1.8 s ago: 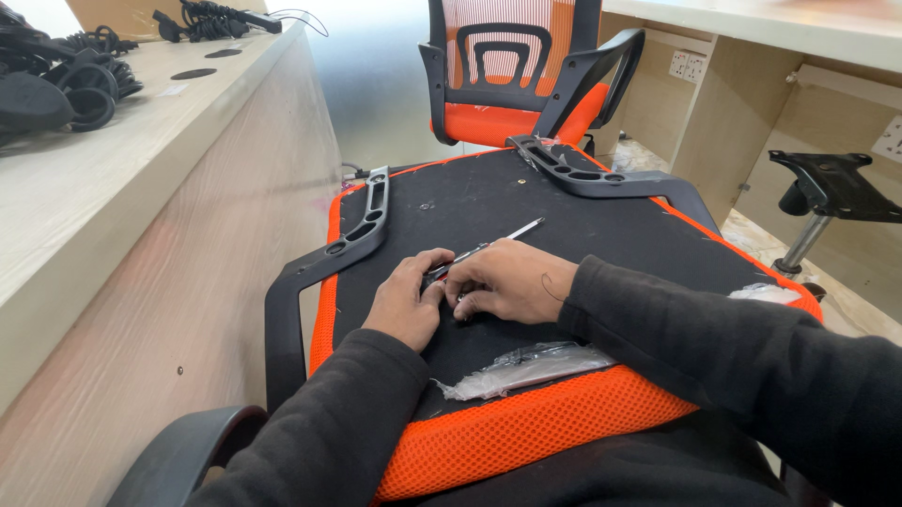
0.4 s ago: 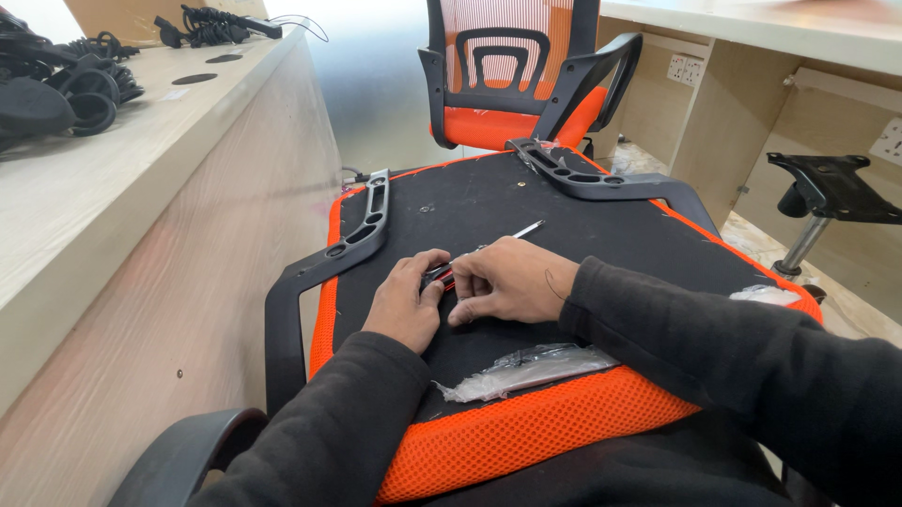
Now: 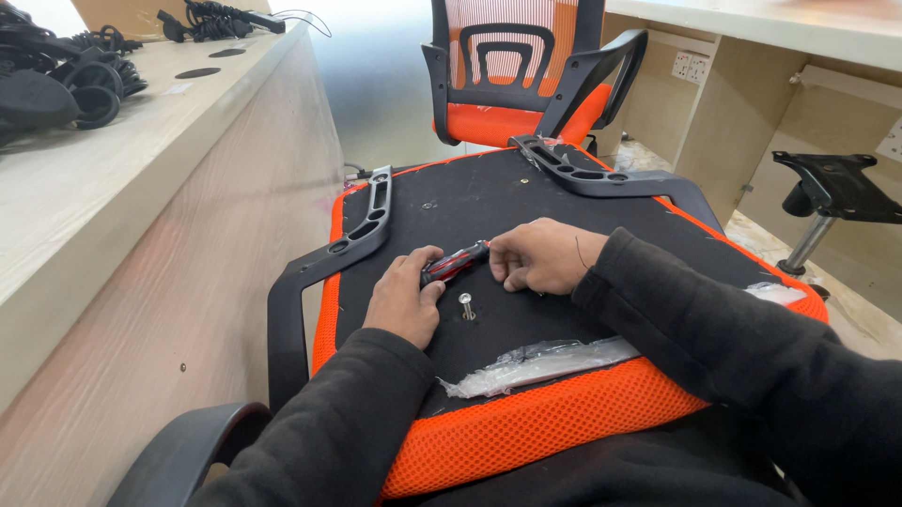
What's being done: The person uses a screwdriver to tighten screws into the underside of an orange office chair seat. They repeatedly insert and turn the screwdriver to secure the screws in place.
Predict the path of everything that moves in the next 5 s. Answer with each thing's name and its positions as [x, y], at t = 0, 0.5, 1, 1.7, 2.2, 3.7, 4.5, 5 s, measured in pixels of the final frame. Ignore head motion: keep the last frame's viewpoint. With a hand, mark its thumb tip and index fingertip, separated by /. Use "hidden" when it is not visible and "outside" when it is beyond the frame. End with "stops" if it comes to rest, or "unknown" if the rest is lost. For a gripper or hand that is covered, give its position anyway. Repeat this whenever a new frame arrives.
red and black screwdriver: [465, 258] [453, 260] [468, 256] [456, 188] [447, 179] [433, 198] [434, 197] [441, 194]
left hand: [439, 285]/[437, 254] [434, 285]/[433, 249] [435, 284]/[432, 249] [445, 263]/[426, 244] [457, 308]/[458, 294] [470, 296]/[469, 289] stops
right hand: [508, 291]/[506, 281] [457, 309]/[461, 298] [512, 284]/[521, 281] [477, 227]/[469, 231] [450, 233]/[443, 235] [444, 253]/[444, 248] stops

